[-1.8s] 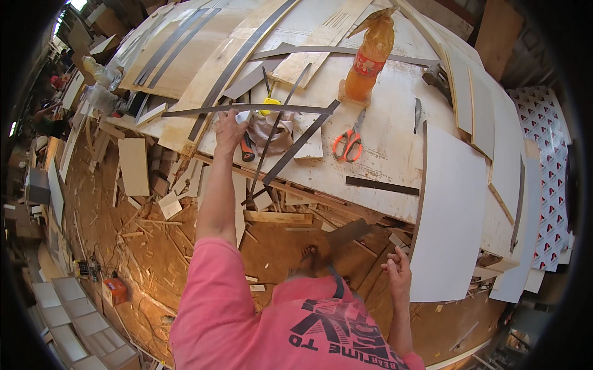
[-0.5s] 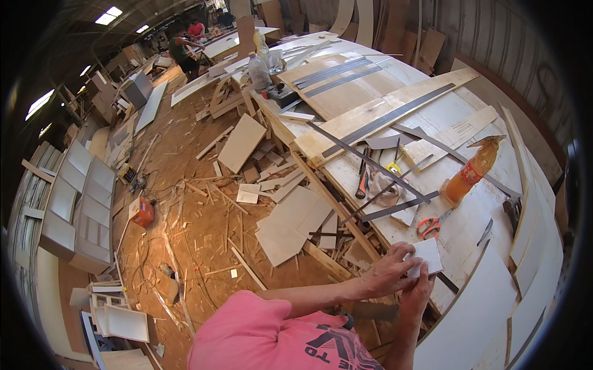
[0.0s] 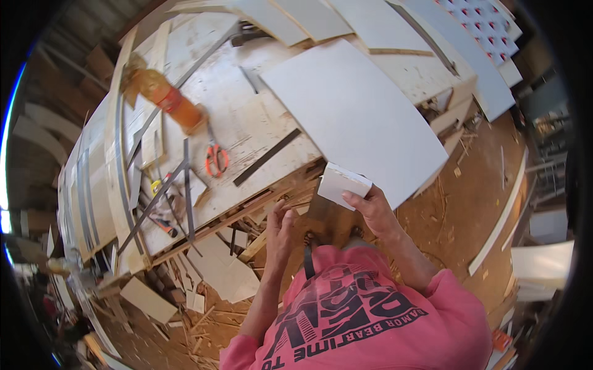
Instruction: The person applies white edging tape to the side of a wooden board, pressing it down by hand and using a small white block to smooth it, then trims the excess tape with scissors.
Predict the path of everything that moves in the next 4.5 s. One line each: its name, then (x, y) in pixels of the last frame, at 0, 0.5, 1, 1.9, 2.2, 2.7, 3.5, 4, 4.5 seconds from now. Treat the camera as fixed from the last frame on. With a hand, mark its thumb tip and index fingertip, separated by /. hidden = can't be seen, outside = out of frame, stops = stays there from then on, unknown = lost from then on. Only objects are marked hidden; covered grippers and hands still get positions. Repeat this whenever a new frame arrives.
small white block: (343, 185) (445, 181) (423, 191) (392, 225) (364, 244) (390, 226) (414, 207) (387, 217) (425, 224)
large white laminated board: (357, 116) (373, 134) (376, 138) (372, 141) (369, 146) (371, 145) (373, 138) (376, 140) (362, 127)
left hand: (290, 212)/(284, 202) (341, 183)/(338, 183) (344, 182)/(343, 185) (348, 182)/(341, 181) (348, 179)/(349, 184) (347, 180)/(341, 181) (348, 181)/(341, 177) (345, 183)/(345, 184) (351, 196)/(344, 189)
right hand: (349, 193)/(344, 179) (444, 183)/(445, 180) (424, 194)/(429, 189) (398, 223)/(407, 206) (369, 245)/(377, 229) (394, 226)/(402, 211) (416, 210)/(423, 198) (396, 219)/(405, 204) (416, 228)/(425, 215)

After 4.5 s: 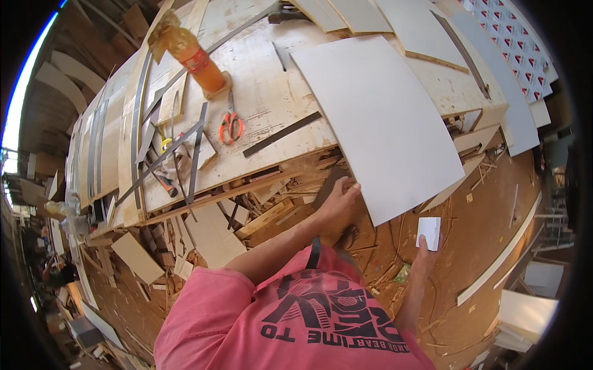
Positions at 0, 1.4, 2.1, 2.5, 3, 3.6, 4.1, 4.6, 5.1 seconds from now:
small white block: (428, 232) (225, 163) stops
large white laminated board: (382, 120) (385, 123) (459, 127) (436, 159) (419, 136) (397, 122) (396, 124) (404, 126) (396, 112)
short dark edging strip: (282, 134) (282, 134) (282, 134) (282, 134) (281, 142) (267, 117) (264, 124) stops
left hand: (359, 187)/(353, 181) (334, 161)/(336, 163) (388, 99)/(383, 107) (397, 108)/(389, 112) (311, 139)/(310, 124) (270, 118)/(269, 110) (276, 117)/(270, 105) (320, 169)/(313, 166) (327, 160)/(319, 160)
right hand: (418, 235)/(430, 224) (440, 132)/(437, 142) (472, 210)/(463, 204) (437, 233)/(430, 225) (432, 200)/(425, 194) (371, 192)/(367, 194) (376, 191)/(371, 188) (386, 201)/(380, 202) (428, 173)/(424, 169)

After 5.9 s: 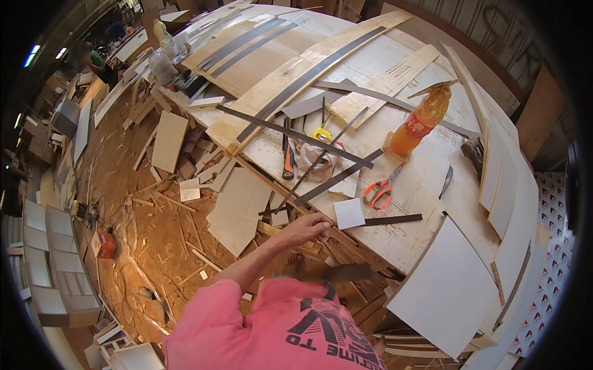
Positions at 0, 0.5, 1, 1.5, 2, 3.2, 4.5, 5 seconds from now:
left hand: (327, 224)/(329, 226) (225, 150)/(228, 150) (199, 85)/(201, 85) (208, 69)/(207, 69) (213, 75)/(213, 73) (204, 68)/(202, 67) outside outside
right hand: (390, 333)/(384, 333) (362, 304)/(360, 303) (341, 308)/(339, 309) (308, 302)/(306, 306) (293, 304)/(300, 305) (293, 300)/(302, 301) (283, 306)/(288, 307) (290, 305)/(294, 306)

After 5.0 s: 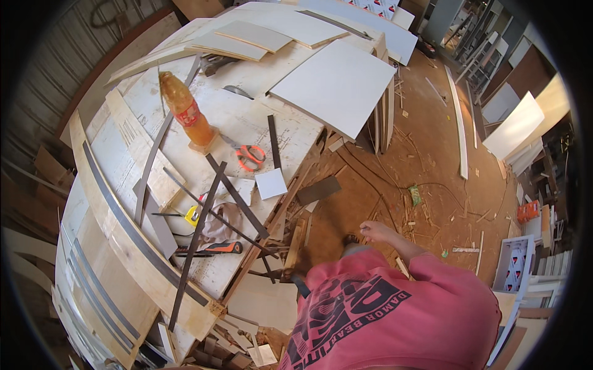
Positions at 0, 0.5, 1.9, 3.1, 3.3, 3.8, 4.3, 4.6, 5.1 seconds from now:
long dark edging strip: hidden hidden (372, 132) (363, 125) stops
right hand: (361, 231)/(361, 228) (411, 184)/(406, 179) (387, 123)/(379, 127) (372, 117)/(367, 120) stops

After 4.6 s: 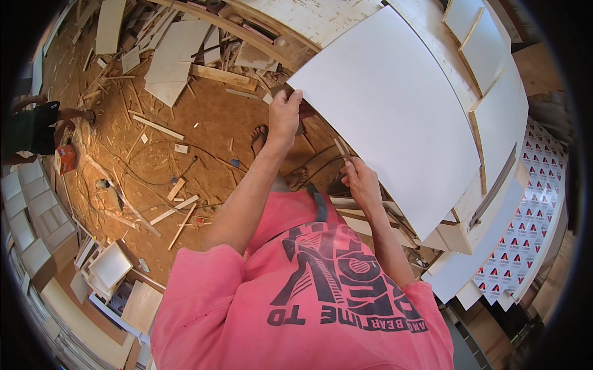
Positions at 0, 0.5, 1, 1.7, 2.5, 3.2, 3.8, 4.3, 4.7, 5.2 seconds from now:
long dark edging strip: (341, 148) (339, 146) (338, 145) (343, 145) (364, 172) (366, 175) (374, 184) (377, 184) (376, 185) (371, 182)
left hand: (299, 90)/(305, 91) (298, 90)/(289, 84) (287, 87)/(290, 78) (329, 125)/(329, 124) (322, 121)/(323, 119) (314, 110)/(318, 111) (342, 135)/(341, 133) (341, 136)/(341, 134) stops
right hand: (349, 162)/(347, 167) (350, 160)/(347, 165) (350, 160)/(347, 165) (347, 161)/(347, 164) (389, 226)/(388, 222) (396, 208)/(391, 206) (397, 215)/(390, 207) (412, 230)/(407, 224) stops

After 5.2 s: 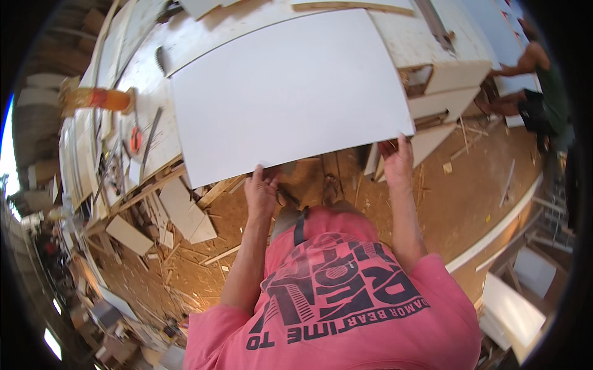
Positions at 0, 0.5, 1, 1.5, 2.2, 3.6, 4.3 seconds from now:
small white block: (134, 171) (134, 171) (140, 161) (183, 144) (412, 156) (313, 175) (262, 189)
left hand: (257, 166)/(261, 163) (217, 190)/(226, 194) (147, 167)/(136, 157) (185, 164)/(174, 137) (285, 70)/(284, 49) (268, 73)/(274, 54) (233, 96)/(236, 72)
right hand: (402, 135)/(398, 129) (414, 134)/(397, 125) (353, 182)/(350, 177) (236, 176)/(252, 154) (405, 155)/(416, 154) (302, 178)/(325, 166) (249, 193)/(265, 180)

